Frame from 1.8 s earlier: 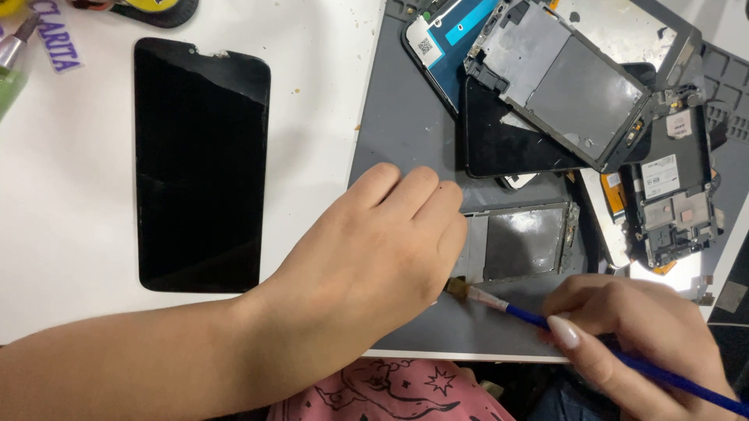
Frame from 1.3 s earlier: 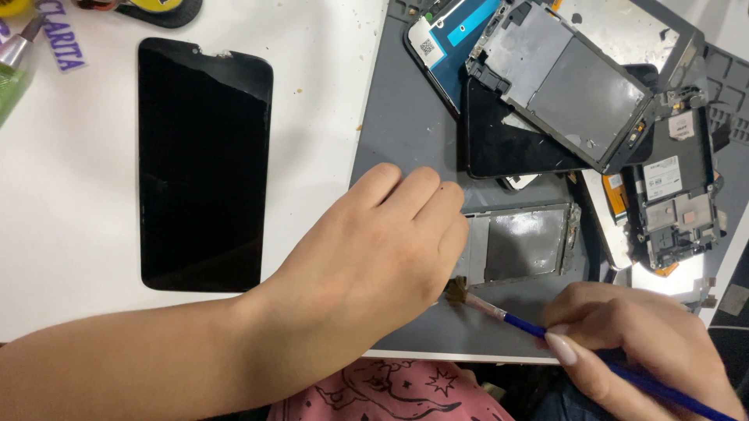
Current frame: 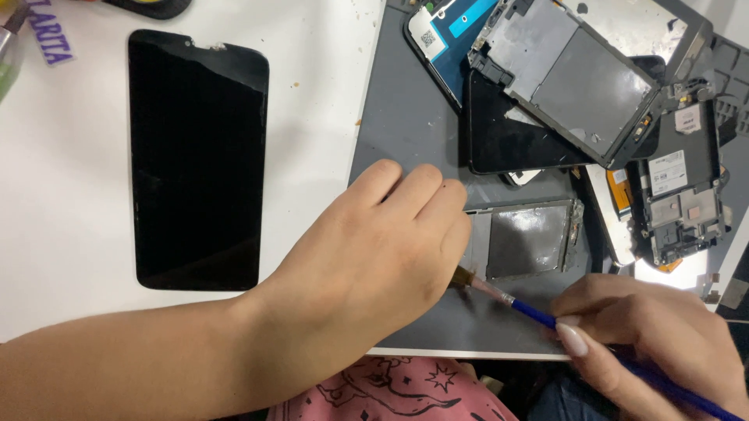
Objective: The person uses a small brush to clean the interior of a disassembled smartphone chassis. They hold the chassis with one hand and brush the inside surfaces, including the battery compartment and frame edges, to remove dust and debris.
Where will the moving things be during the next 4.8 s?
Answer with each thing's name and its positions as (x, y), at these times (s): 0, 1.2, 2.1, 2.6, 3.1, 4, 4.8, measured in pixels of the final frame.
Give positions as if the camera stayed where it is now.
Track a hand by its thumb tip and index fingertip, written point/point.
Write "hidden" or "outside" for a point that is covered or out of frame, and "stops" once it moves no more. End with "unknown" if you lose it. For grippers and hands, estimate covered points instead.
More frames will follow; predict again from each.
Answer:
small blue-handled brush: (597, 347) (591, 350) (627, 303) (623, 322) (637, 310) (642, 327) (669, 317)
gray smartphone chassis: (496, 241) (498, 248) (493, 267) (504, 264) (502, 280) (504, 277) (510, 280)
left hand: (402, 230)/(411, 252) (430, 260)/(410, 251) (431, 293)/(423, 246) (436, 295)/(422, 240) (435, 297)/(427, 255) (430, 301)/(435, 243) (429, 304)/(459, 229)
right hand: (563, 329)/(582, 355) (548, 346)/(566, 353) (572, 280)/(589, 293) (560, 302)/(576, 311) (573, 289)/(597, 313) (568, 298)/(594, 308) (591, 285)/(611, 299)

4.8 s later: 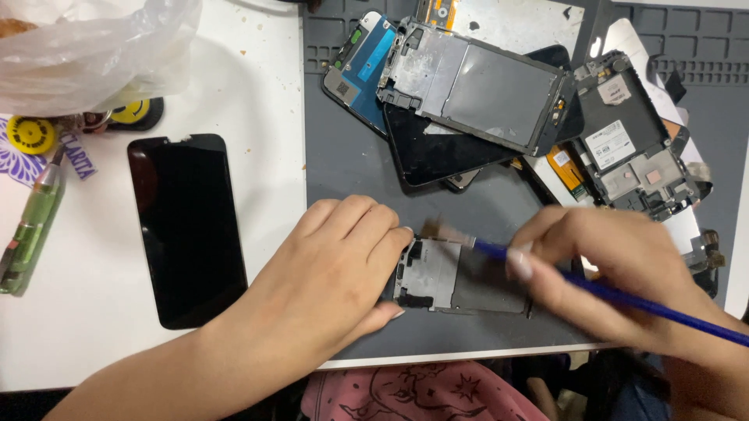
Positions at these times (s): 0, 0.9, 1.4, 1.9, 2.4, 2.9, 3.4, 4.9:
small blue-handled brush: (591, 288) (621, 301) (585, 309) (578, 307) (581, 321) (586, 325) (591, 299) (618, 323)
left hand: (400, 311)/(404, 238) (397, 310)/(403, 239) (399, 310)/(402, 237) (399, 309)/(400, 238) (401, 307)/(401, 236) (399, 311)/(403, 235) (417, 324)/(419, 231) (421, 312)/(424, 234)
right hand: (515, 269)/(542, 279) (560, 283)/(586, 301) (501, 291)/(516, 290) (503, 297)/(525, 299) (492, 298)/(513, 302) (495, 301)/(515, 305) (523, 311)/(508, 303) (521, 329)/(516, 323)

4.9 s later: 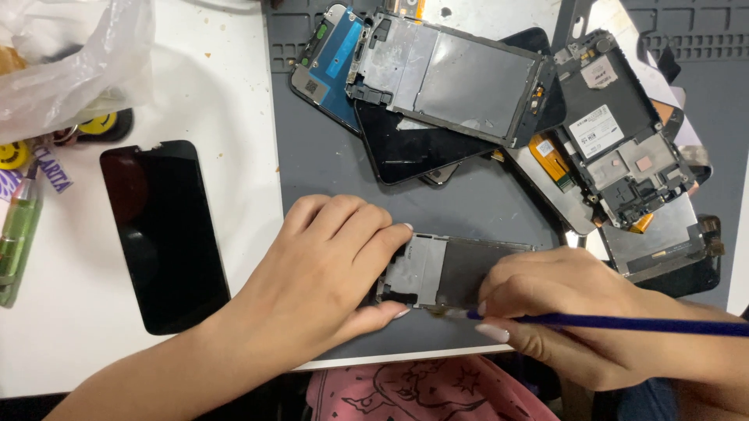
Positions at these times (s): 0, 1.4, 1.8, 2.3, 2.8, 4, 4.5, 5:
small blue-handled brush: (597, 323) (613, 245) (626, 251) (627, 248) (613, 271) (572, 298) (561, 310) (547, 327)
gray smartphone chassis: (454, 274) (453, 275) (454, 275) (439, 290) (423, 284) (417, 284) stops
left hand: (406, 311)/(404, 233) (402, 313)/(405, 234) (405, 310)/(405, 233) (382, 311)/(397, 236) (367, 300)/(386, 221) stops
right hand: (498, 330)/(494, 324) (498, 269)/(489, 268) (542, 241)/(547, 238) (562, 249)/(557, 252) (559, 270)/(558, 270) (507, 307)/(507, 302) (491, 324)/(482, 318) (485, 339)/(459, 330)

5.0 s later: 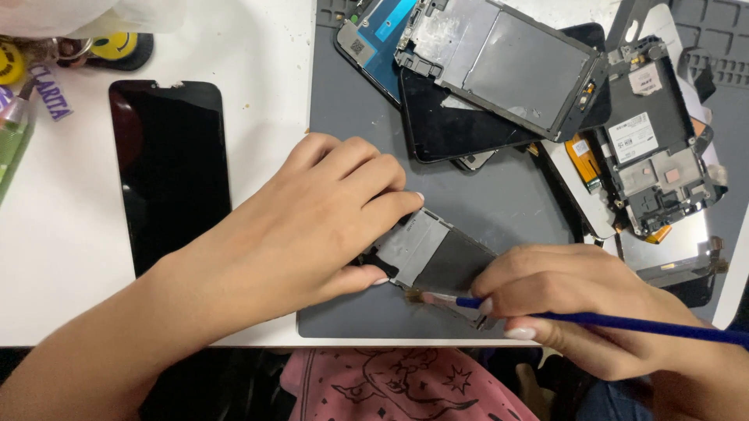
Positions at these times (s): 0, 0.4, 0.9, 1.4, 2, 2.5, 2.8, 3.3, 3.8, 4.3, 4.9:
small blue-handled brush: (585, 319) (616, 319) (603, 296) (637, 258) (644, 228) (594, 257) (603, 278) (677, 272) (688, 287) (653, 289) (670, 329)
right hand: (517, 327)/(488, 316) (532, 328)/(541, 342) (532, 301)/(516, 300) (554, 268)/(542, 275) (582, 266)/(575, 281) (547, 305)/(546, 316) (556, 320)/(578, 323) (589, 272)/(607, 291) (574, 272)/(596, 289) (551, 287)/(569, 299) (572, 318)/(572, 329)

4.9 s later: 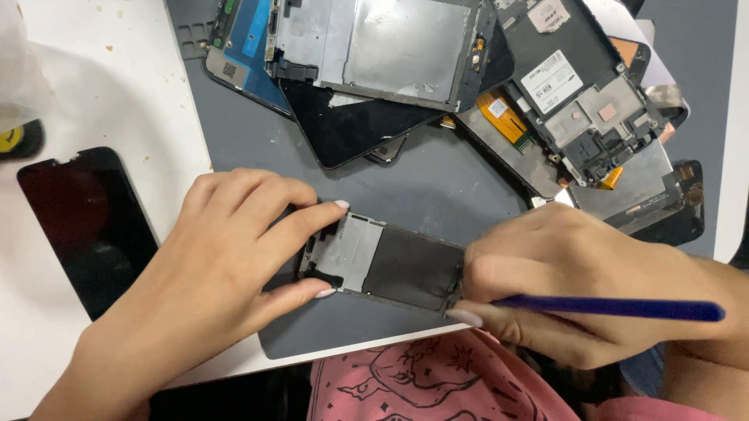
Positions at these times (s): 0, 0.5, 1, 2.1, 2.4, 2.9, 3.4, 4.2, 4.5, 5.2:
small blue-handled brush: (579, 305) (555, 271) (554, 277) (605, 268) (599, 299) (590, 274) (520, 304) (523, 280) (529, 231) (503, 273)
gray smartphone chassis: (383, 261) (381, 263) (385, 261) (386, 266) (384, 269) (386, 253) (370, 252) (351, 260) (356, 263) (352, 268)
left hand: (326, 288)/(336, 211) (326, 289)/(336, 213) (326, 288)/(336, 211) (321, 285)/(339, 213) (321, 287)/(341, 212) (317, 248)/(334, 200) (311, 215)/(307, 202) (308, 219)/(319, 176) (317, 220)/(319, 176) (315, 220)/(318, 183)
right hand: (472, 315)/(491, 319) (470, 287)/(504, 291) (480, 287)/(529, 288) (493, 292)/(531, 298) (480, 297)/(510, 295) (494, 277)/(503, 274) (432, 326)/(426, 314) (454, 313)/(453, 307) (492, 236)/(493, 223) (431, 307)/(433, 303)

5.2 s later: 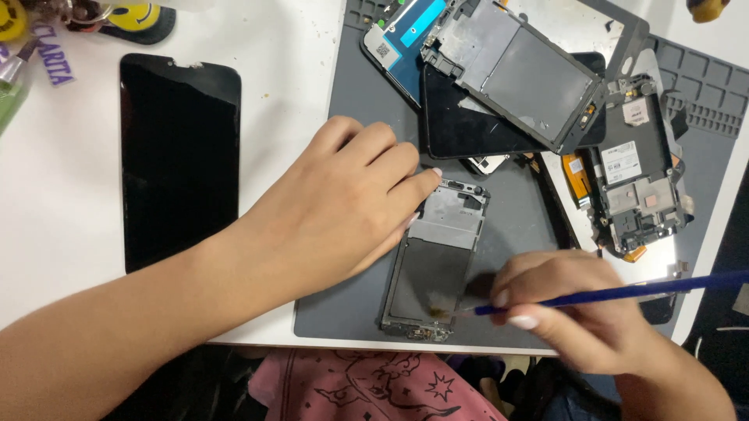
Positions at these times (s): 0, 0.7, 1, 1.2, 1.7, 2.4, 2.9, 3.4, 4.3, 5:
small blue-handled brush: (597, 295) (581, 262) (575, 269) (571, 259) (572, 270) (596, 280) (641, 255) (609, 260) (676, 242) (718, 248)
left hand: (410, 206)/(430, 174) (408, 199)/(410, 187) (393, 183)/(414, 186) (395, 181)/(407, 193) (394, 179)/(403, 198) (398, 189)/(431, 179) (421, 229)/(431, 181) (420, 272)/(428, 184) (419, 274)/(434, 183) (422, 275)/(439, 184)
right hand: (518, 311)/(508, 309) (526, 260)/(528, 247) (513, 270)/(514, 257) (516, 258)/(504, 241) (521, 271)/(524, 260) (520, 300)/(514, 303) (608, 242)/(611, 247) (530, 256)/(525, 243) (569, 224)/(559, 228) (592, 219)/(579, 230)

